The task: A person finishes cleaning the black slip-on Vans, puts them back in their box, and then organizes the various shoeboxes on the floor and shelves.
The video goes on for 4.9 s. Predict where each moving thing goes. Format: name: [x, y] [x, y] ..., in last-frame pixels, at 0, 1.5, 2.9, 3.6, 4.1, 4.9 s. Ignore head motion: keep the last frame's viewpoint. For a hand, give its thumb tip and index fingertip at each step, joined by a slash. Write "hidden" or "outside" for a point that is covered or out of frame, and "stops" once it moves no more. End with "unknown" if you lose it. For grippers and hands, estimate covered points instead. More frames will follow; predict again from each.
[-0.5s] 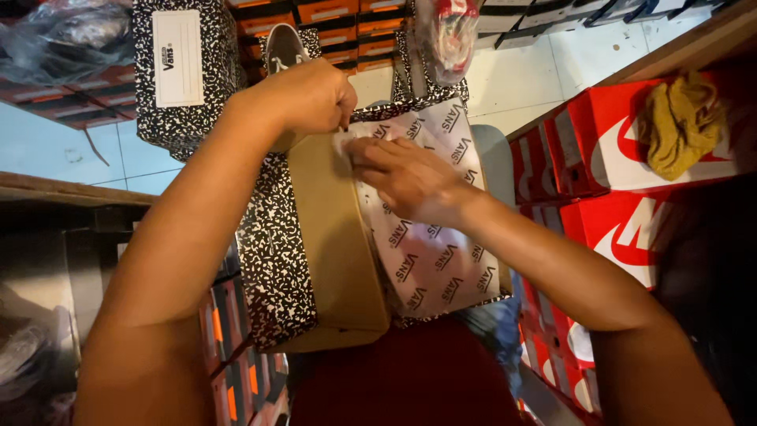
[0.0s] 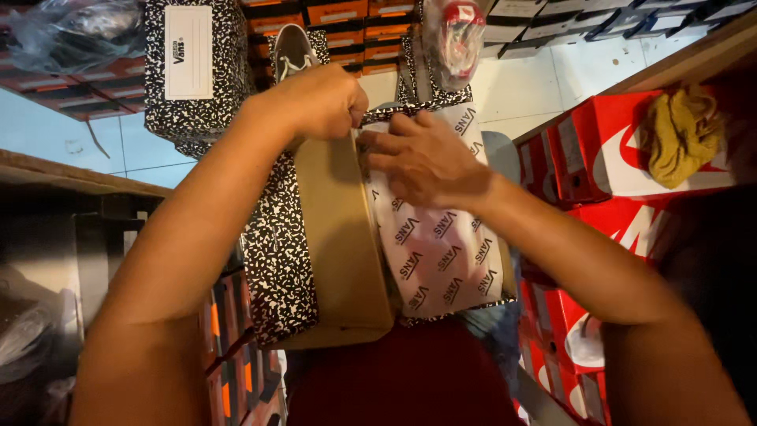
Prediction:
black-and-white patterned Vans shoebox with tissue paper: [376, 225] [383, 216] [389, 214] [383, 207] [377, 212] [422, 201]
left hand: [334, 127]/[354, 140] [422, 346]/[421, 330] [466, 287]/[448, 200] [443, 285]/[442, 193] [433, 280]/[438, 216] [329, 222]/[289, 223]
right hand: [387, 182]/[369, 175] [466, 204]/[461, 171] [470, 151]/[466, 118] [482, 161]/[503, 137] [488, 131]/[450, 140] [582, 187]/[566, 176]

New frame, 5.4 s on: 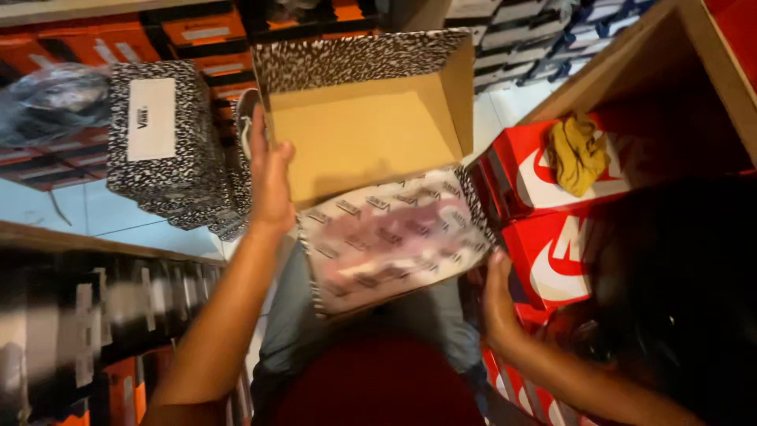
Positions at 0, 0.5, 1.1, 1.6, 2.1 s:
black-and-white patterned Vans shoebox with tissue paper: [376, 183] [390, 206] [389, 204] [400, 222] [396, 244]
left hand: [288, 153]/[258, 116] [296, 178]/[274, 126] [297, 178]/[299, 156] [308, 201]/[311, 185] [316, 203]/[317, 192]
right hand: [501, 261]/[499, 254] [535, 204]/[497, 190] [496, 176]/[472, 166] [507, 186]/[477, 183] [501, 194]/[451, 193]

